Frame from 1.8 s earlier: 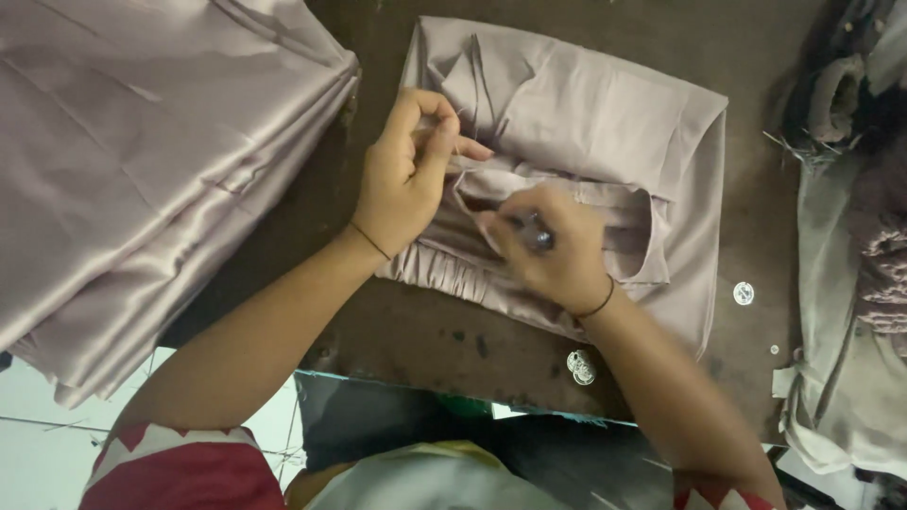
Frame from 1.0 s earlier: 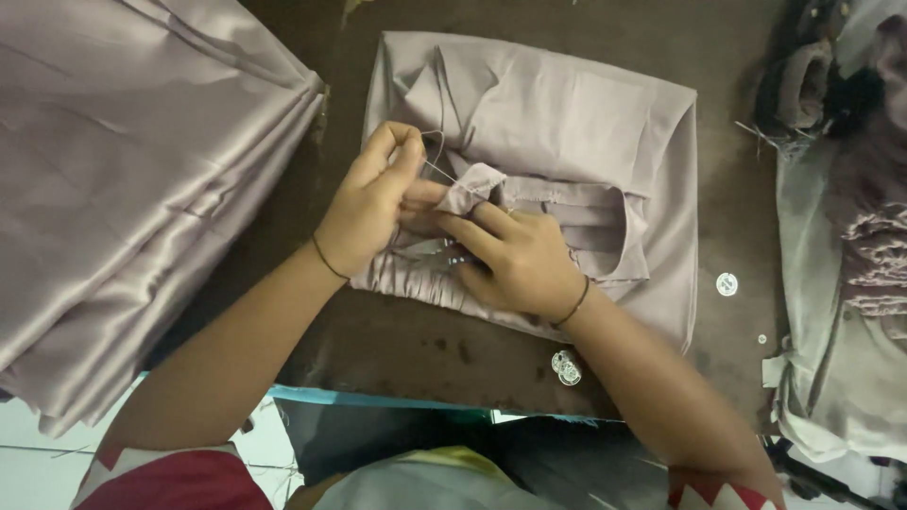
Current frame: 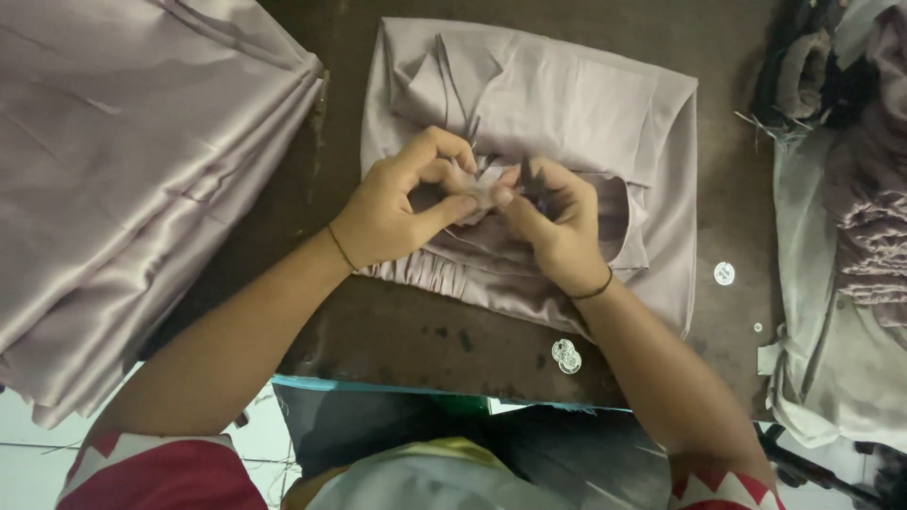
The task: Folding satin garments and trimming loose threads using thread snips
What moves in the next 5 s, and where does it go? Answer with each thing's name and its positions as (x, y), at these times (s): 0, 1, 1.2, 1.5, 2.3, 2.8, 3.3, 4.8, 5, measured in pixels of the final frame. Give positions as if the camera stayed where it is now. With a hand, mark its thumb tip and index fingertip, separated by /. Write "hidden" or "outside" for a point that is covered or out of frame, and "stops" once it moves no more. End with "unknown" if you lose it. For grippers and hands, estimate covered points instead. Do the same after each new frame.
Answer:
mauve satin trousers: (531, 159) (526, 168) (526, 168) (524, 167) (525, 171) (525, 171) (544, 186) (543, 173) (539, 181)
dark-handled thread snips: (530, 181) (528, 208) (529, 210) (513, 220) (591, 181) (750, 106) (719, 116) (667, 179) (663, 179)
left hand: (477, 202)/(477, 168) (478, 202)/(478, 200) (478, 200)/(478, 198) (482, 205)/(481, 204) (437, 166)/(435, 174) (340, 214)/(306, 248) (541, 274)/(542, 257) (541, 229)/(559, 229) (559, 277)/(561, 265)
right hand: (497, 190)/(500, 186) (506, 216)/(517, 195) (508, 224)/(526, 204) (498, 235)/(517, 218) (566, 184)/(572, 194) (779, 93)/(723, 124) (744, 114)/(688, 123) (641, 181)/(648, 193) (640, 181)/(647, 193)

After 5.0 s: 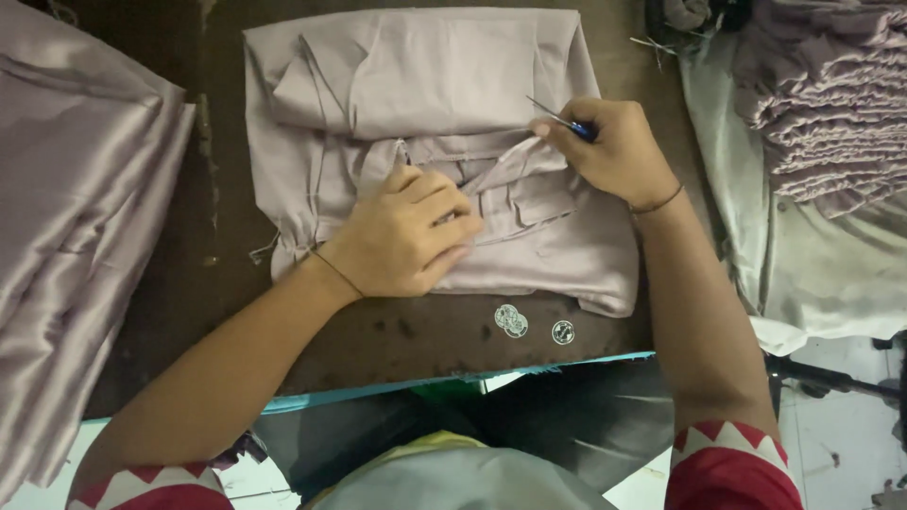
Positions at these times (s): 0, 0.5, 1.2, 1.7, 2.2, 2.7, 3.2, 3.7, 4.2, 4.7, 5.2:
dark-handled thread snips: (567, 122) (578, 109) (534, 138) (549, 142) (494, 193) (571, 178) (607, 163) (628, 135) (573, 178) (570, 151) (573, 146)
left hand: (473, 243)/(474, 231) (457, 226)/(457, 226) (463, 240)/(460, 236) (380, 319)/(384, 323) (319, 448)/(328, 438) (245, 364)/(226, 329) (366, 222)/(345, 211) (377, 169)/(369, 156) (385, 232)/(382, 225) (378, 158)/(361, 150) (407, 185)/(395, 175)
right hand: (545, 129)/(556, 140) (590, 112)/(548, 128) (533, 140)/(521, 159) (535, 149)/(526, 144) (486, 225)/(480, 185) (557, 202)/(523, 163) (577, 178)/(572, 181) (598, 147)/(608, 162) (552, 212)/(555, 197) (553, 164)/(551, 152) (543, 157)/(554, 147)

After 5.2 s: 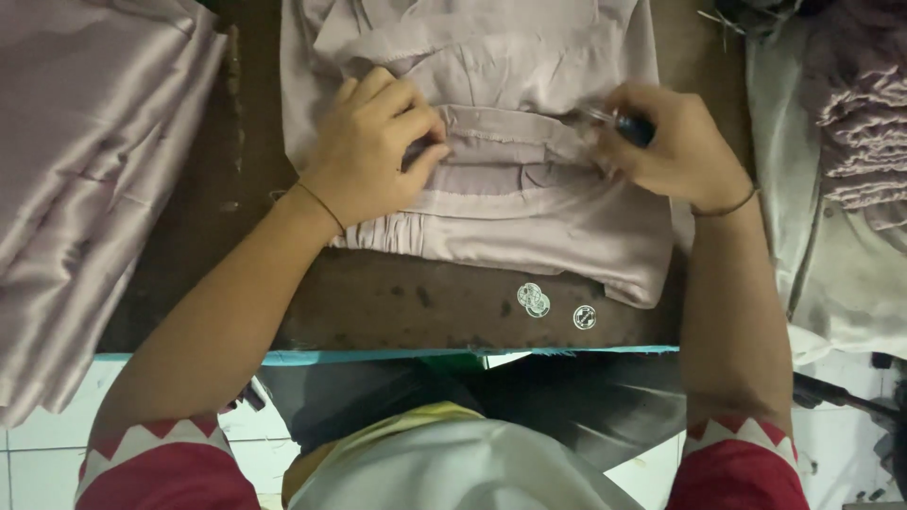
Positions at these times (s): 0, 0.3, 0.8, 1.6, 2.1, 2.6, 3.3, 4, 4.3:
mauve satin trousers: (479, 120) (472, 116) (468, 114) (469, 112) (465, 109) (465, 107) (474, 133) (473, 125) (470, 117)
dark-handled thread snips: (624, 125) (568, 157) (499, 150) (501, 148) (480, 154) (471, 152) (656, 45) (617, 130) (612, 138)
left hand: (443, 149)/(433, 136) (436, 135)/(429, 136) (431, 123)/(428, 125) (418, 161)/(415, 157) (410, 137)/(407, 141) (418, 132)/(418, 132) (187, 338)/(178, 356) (561, 192)/(559, 186) (548, 174)/(548, 177)
right hand: (590, 134)/(602, 124) (524, 156)/(522, 130) (470, 169)/(491, 138) (475, 172)/(494, 139) (460, 171)/(477, 138) (450, 166)/(470, 136) (654, 72)/(648, 55) (576, 160)/(612, 159) (580, 160)/(600, 150)

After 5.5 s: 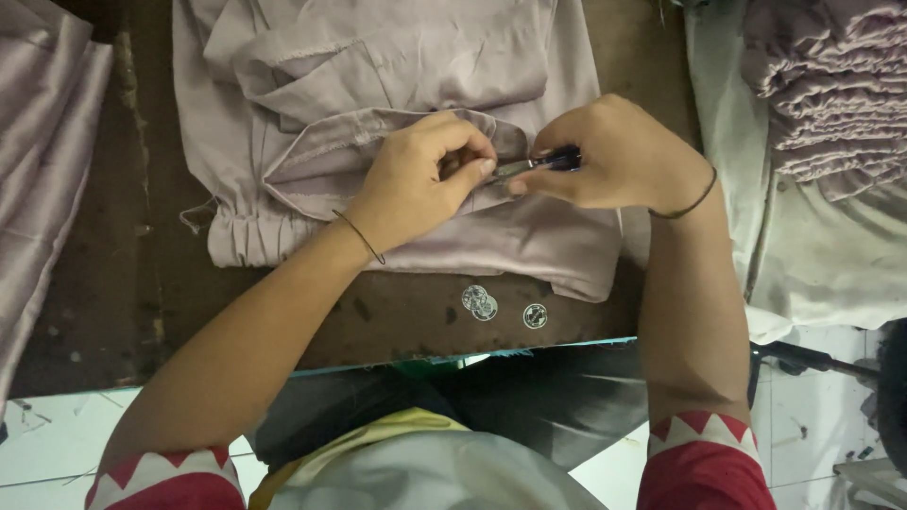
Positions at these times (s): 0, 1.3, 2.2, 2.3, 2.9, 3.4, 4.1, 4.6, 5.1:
mauve satin trousers: (397, 120) (399, 128) (396, 126) (400, 125) (397, 125) (410, 140) (410, 140) (410, 140) (414, 130)
dark-handled thread snips: (539, 163) (506, 170) (595, 155) (574, 164) (623, 58) (668, 26) (647, 22) (647, 24) (624, 56)
left hand: (489, 166)/(488, 166) (410, 247)/(430, 223) (265, 218)/(286, 200) (248, 218)/(272, 195) (196, 92)/(187, 72) (149, 84)/(172, 94) (153, 131)/(177, 133) (224, 210)/(206, 197) (180, 204)/(185, 215)
right hand: (512, 189)/(564, 182) (487, 196)/(494, 190) (564, 187)/(522, 161) (552, 201)/(512, 179) (571, 65)/(569, 70) (620, 24)/(626, 45) (619, 48)/(632, 60) (606, 57)/(612, 68) (591, 57)/(600, 60)

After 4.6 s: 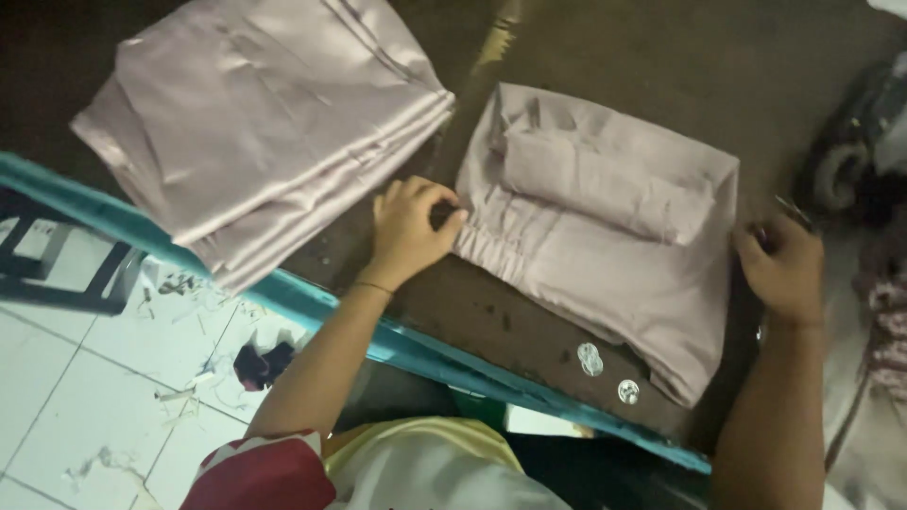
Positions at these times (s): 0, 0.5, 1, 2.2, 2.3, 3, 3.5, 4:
mauve satin trousers: (602, 229) (606, 221) (598, 223) (589, 210) (592, 210) (600, 186) (600, 183) (593, 201)
dark-handled thread snips: (782, 224) (757, 238) (717, 232) (709, 389) (712, 384) (755, 309) (751, 275) (661, 324)
left hand: (460, 216)/(454, 205) (450, 201)/(447, 209) (456, 208)/(454, 206) (452, 231)/(485, 216) (460, 227)/(485, 219) (492, 153)/(506, 136) (571, 218)/(575, 210) (563, 248)/(584, 226)
right hand: (743, 233)/(745, 242) (731, 229)/(736, 234) (707, 223)/(708, 237) (695, 395)/(689, 354) (695, 389)/(691, 354) (746, 291)/(745, 277) (740, 264)/(746, 233) (651, 323)/(645, 299)

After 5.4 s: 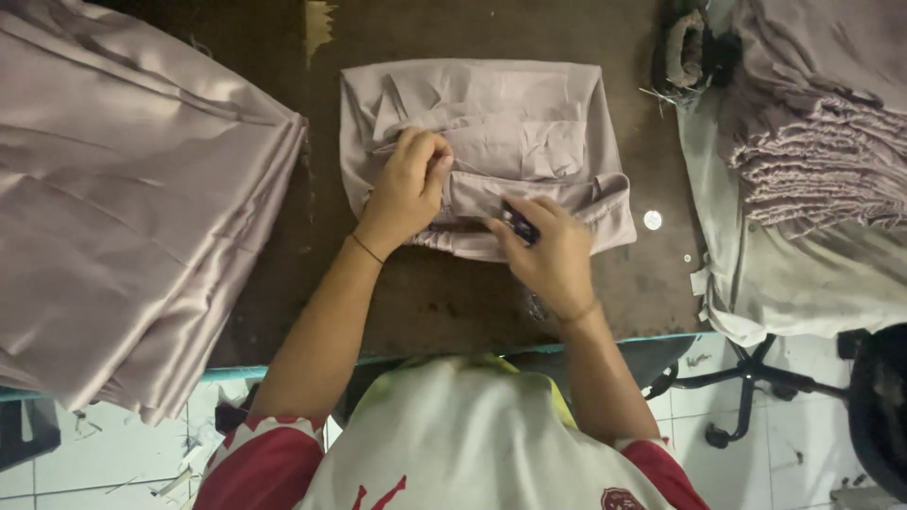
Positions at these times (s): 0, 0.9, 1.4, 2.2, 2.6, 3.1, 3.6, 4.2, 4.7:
mauve satin trousers: (485, 156) (484, 157) (484, 167) (487, 170) (486, 174) (488, 177) (486, 173) stops
dark-handled thread snips: (516, 222) (492, 202) (657, 260) (568, 235) (565, 233) (566, 234) (566, 232) (575, 234) (540, 225)
left hand: (449, 159)/(446, 157) (448, 159)/(446, 164) (217, 439)/(231, 462) (452, 246)/(454, 221) (457, 242)/(452, 235) (443, 219)/(445, 217) (439, 240)/(439, 245) (291, 410)/(270, 445) (465, 243)/(475, 231)
right hand: (489, 221)/(502, 197) (472, 200)/(479, 182) (640, 244)/(648, 230) (547, 227)/(559, 208) (546, 228)/(559, 209) (545, 229)/(558, 210) (547, 228)/(558, 209) (559, 228)/(564, 213) (544, 233)/(545, 218)

